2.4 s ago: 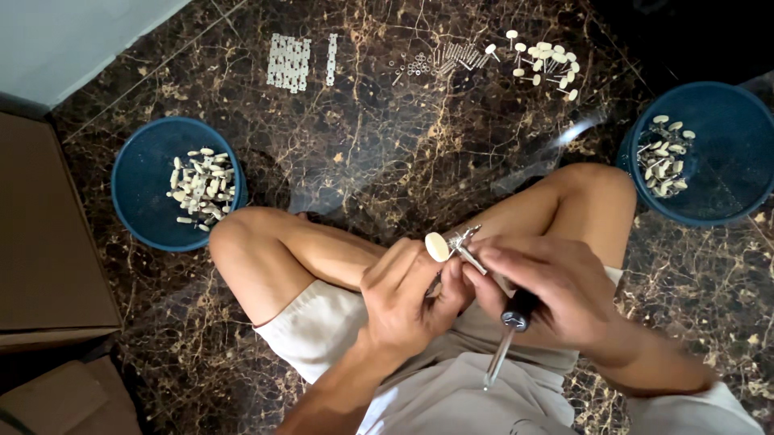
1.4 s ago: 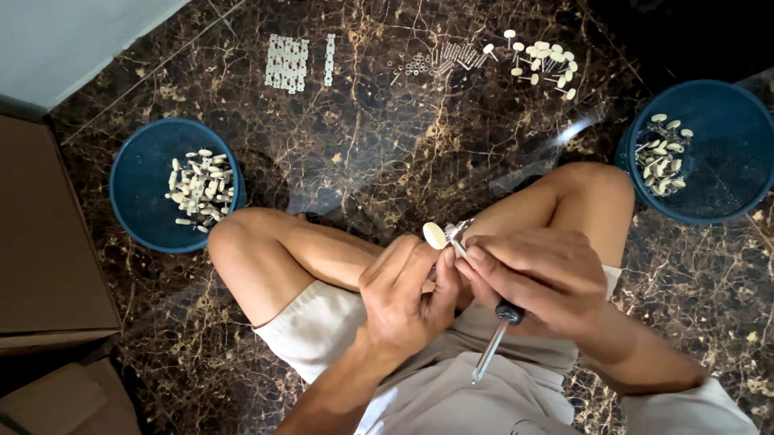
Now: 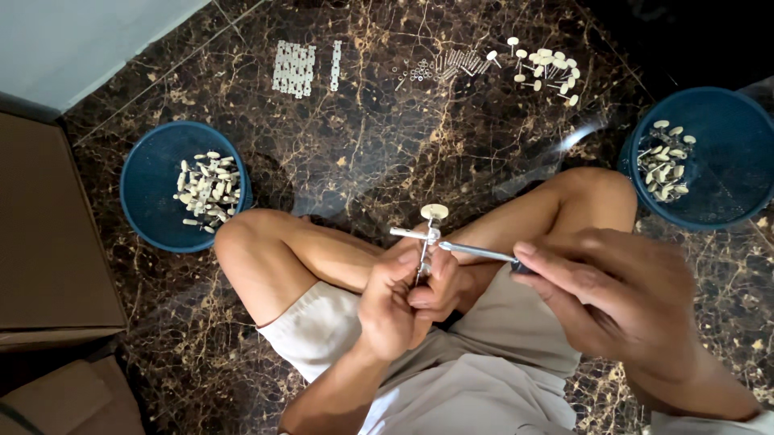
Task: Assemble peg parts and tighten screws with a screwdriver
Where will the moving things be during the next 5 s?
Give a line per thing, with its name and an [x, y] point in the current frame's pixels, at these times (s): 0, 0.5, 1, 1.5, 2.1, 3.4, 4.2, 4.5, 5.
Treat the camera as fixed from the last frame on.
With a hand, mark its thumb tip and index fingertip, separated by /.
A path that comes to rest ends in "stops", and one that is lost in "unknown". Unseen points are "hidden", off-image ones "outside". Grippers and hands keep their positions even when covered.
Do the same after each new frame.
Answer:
black-handled screwdriver: [510, 259] [510, 254] [498, 255] [497, 247] [501, 237] [505, 237] [476, 230] stops
metal tuning peg assembly with cream knob: [428, 238] [433, 239] [425, 239] [426, 234] [429, 228] [436, 218] [435, 211] [434, 206] [431, 200]
left hand: [418, 254]/[429, 284] [417, 251]/[442, 280] [381, 220]/[430, 283] [379, 219]/[425, 275] [382, 213]/[424, 272] [438, 241]/[435, 239] [435, 229]/[425, 241] [431, 223]/[425, 230] [429, 215]/[423, 216]
right hand: [520, 277]/[517, 253] [511, 273]/[514, 248] [502, 267]/[501, 245] [497, 260]/[502, 221] [501, 256]/[511, 227] [539, 232]/[481, 232] [542, 246]/[474, 226] [535, 237]/[467, 220] [489, 241]/[458, 205]

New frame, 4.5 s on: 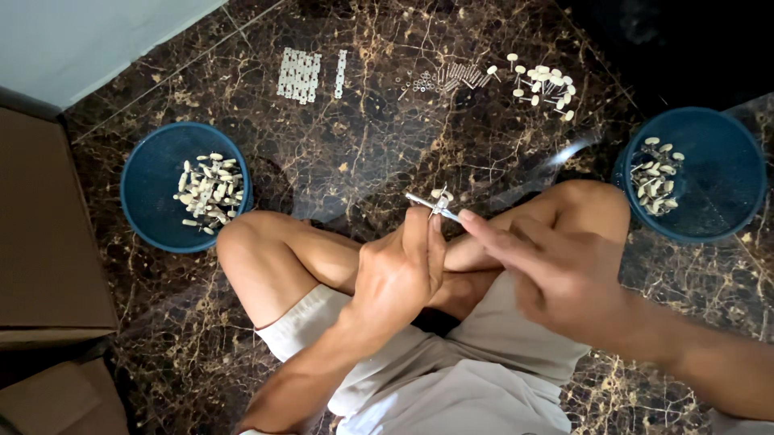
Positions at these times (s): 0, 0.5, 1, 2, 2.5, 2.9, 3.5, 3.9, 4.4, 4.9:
black-handled screwdriver: [479, 227] [481, 228] [546, 242] [542, 240] [532, 243] [526, 242] [533, 238] [527, 236] [520, 227] [462, 163]
metal tuning peg assembly with cream knob: [439, 208] [435, 203] [448, 205] [474, 228] [453, 224] [455, 226] [454, 223] [456, 220] [413, 203] [393, 256]
left hand: [436, 225]/[429, 231] [433, 217]/[427, 218] [445, 222]/[447, 207] [434, 245]/[483, 239] [443, 240]/[454, 257] [442, 230]/[455, 259] [438, 224]/[452, 261] [437, 223]/[454, 256] [413, 210]/[427, 224] [384, 259]/[415, 258]
right hand: [537, 240]/[472, 221] [492, 244]/[462, 208] [524, 255]/[536, 202] [550, 253]/[532, 211] [536, 251]/[529, 230] [532, 258]/[528, 232] [561, 240]/[506, 233] [578, 239]/[510, 230] [501, 241]/[491, 208] [464, 180]/[456, 153]

